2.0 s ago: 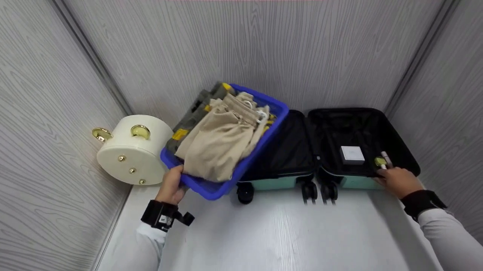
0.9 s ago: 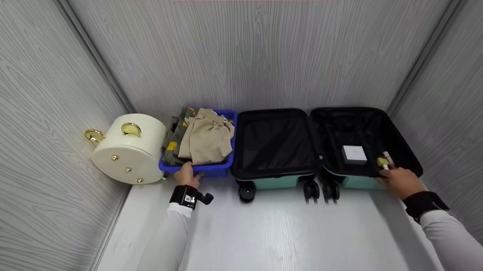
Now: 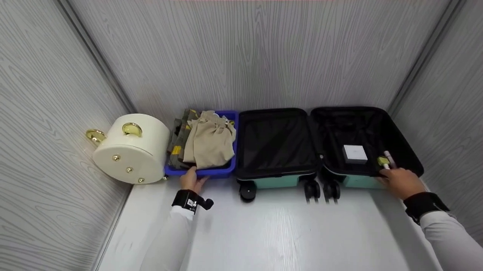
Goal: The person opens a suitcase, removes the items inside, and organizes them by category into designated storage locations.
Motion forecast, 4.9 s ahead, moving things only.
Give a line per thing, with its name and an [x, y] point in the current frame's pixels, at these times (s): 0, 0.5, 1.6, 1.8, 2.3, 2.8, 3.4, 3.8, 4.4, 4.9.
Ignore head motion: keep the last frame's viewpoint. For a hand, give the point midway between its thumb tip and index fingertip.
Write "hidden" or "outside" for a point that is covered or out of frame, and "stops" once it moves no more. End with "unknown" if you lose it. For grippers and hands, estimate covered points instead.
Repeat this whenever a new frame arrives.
cream drawer organizer with gold ears: [131, 148] [131, 148] [133, 146] [133, 147] [132, 151] [127, 160] [126, 163] [126, 168] [126, 175] [126, 181]
right hand: [375, 173] [374, 172] [374, 173] [375, 173] [366, 172] [332, 168] stops

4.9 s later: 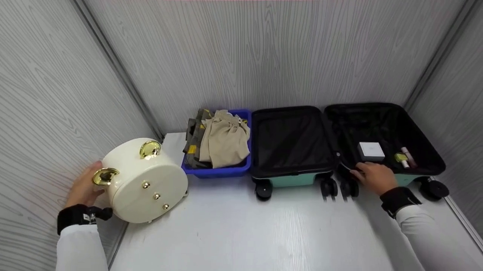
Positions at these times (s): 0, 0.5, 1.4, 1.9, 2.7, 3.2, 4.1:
cream drawer organizer with gold ears: [144, 180] [147, 186] [164, 209] [205, 211] [220, 210] [252, 217] [287, 215]
left hand: [100, 159] [106, 170] [140, 180] [180, 178] [200, 175] [229, 179] [275, 176]

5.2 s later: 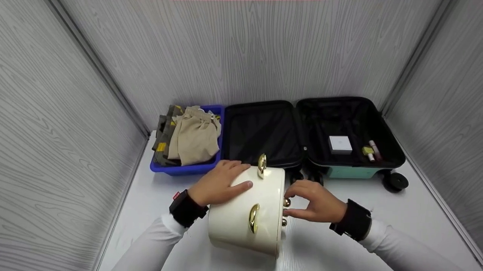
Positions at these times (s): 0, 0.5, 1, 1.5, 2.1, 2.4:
right hand: [281, 202] [286, 203] [302, 208] [308, 209] [318, 174] [321, 160]

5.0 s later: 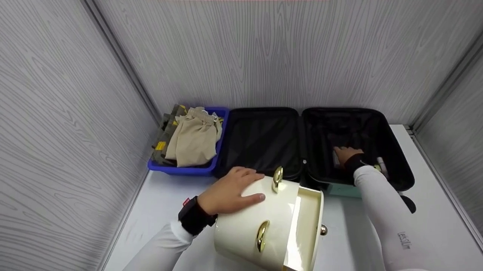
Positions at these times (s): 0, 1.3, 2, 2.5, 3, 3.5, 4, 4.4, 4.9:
small white square box: hidden [318, 182] [314, 213] [302, 214] [301, 222] [304, 222] [304, 222] hidden hidden

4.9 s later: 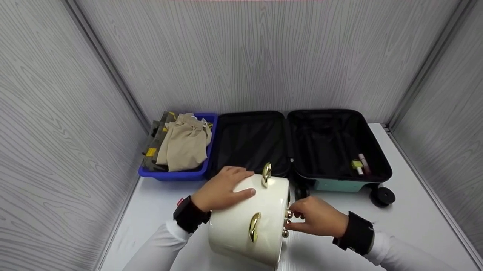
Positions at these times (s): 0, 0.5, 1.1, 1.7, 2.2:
right hand: [286, 221] [291, 227] [313, 234] [326, 167] [328, 130]

